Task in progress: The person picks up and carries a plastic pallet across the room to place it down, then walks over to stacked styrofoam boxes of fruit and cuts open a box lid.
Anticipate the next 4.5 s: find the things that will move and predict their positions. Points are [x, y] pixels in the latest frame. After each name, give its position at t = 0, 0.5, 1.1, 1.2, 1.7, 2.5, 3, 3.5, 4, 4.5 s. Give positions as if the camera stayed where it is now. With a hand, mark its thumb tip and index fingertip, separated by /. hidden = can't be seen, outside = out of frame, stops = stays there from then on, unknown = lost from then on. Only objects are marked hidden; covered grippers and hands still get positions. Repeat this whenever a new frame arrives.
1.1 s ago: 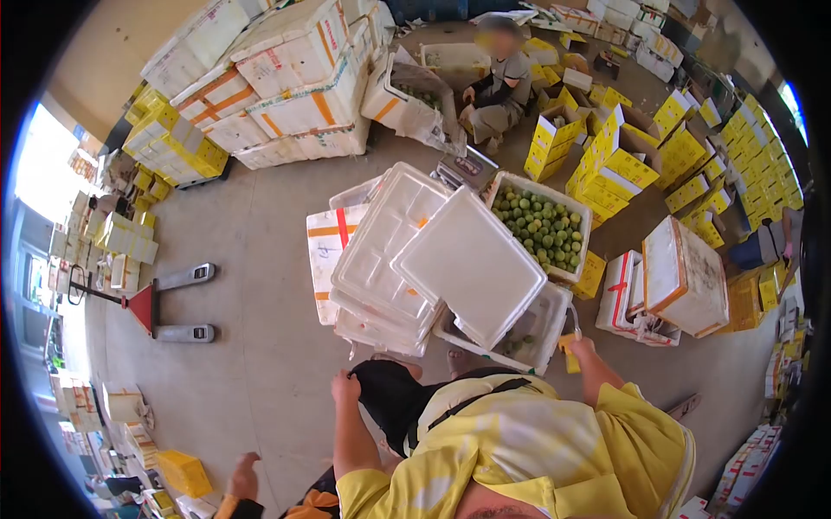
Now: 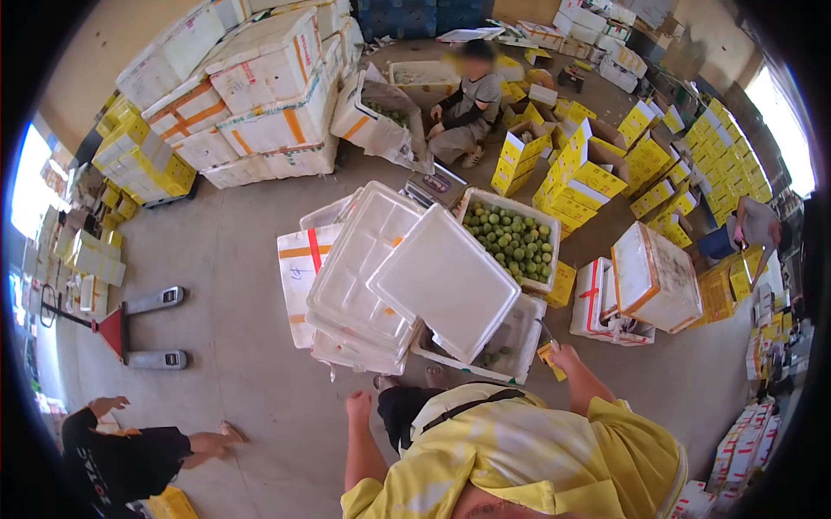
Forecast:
yellow-handled knife: [549, 354] [512, 343] [516, 364] [521, 368] [522, 358] [522, 356] [522, 355] [504, 338] [507, 352] [509, 360]
left hand: [369, 394]/[370, 397] [368, 444]/[368, 446] [336, 416]/[340, 428] [314, 397]/[325, 410] [299, 389]/[286, 380] [520, 516]/[462, 429] outside [349, 477]/[340, 483] [348, 447]/[348, 453] [354, 446]/[353, 452]
right hand: [548, 356]/[551, 351] [511, 340]/[516, 339] [516, 364]/[519, 360] [521, 368]/[525, 365] [523, 360]/[526, 356] [524, 368]/[527, 363] [522, 358]/[525, 351] [507, 344]/[510, 335] [509, 357]/[514, 350] [511, 364]/[518, 359]

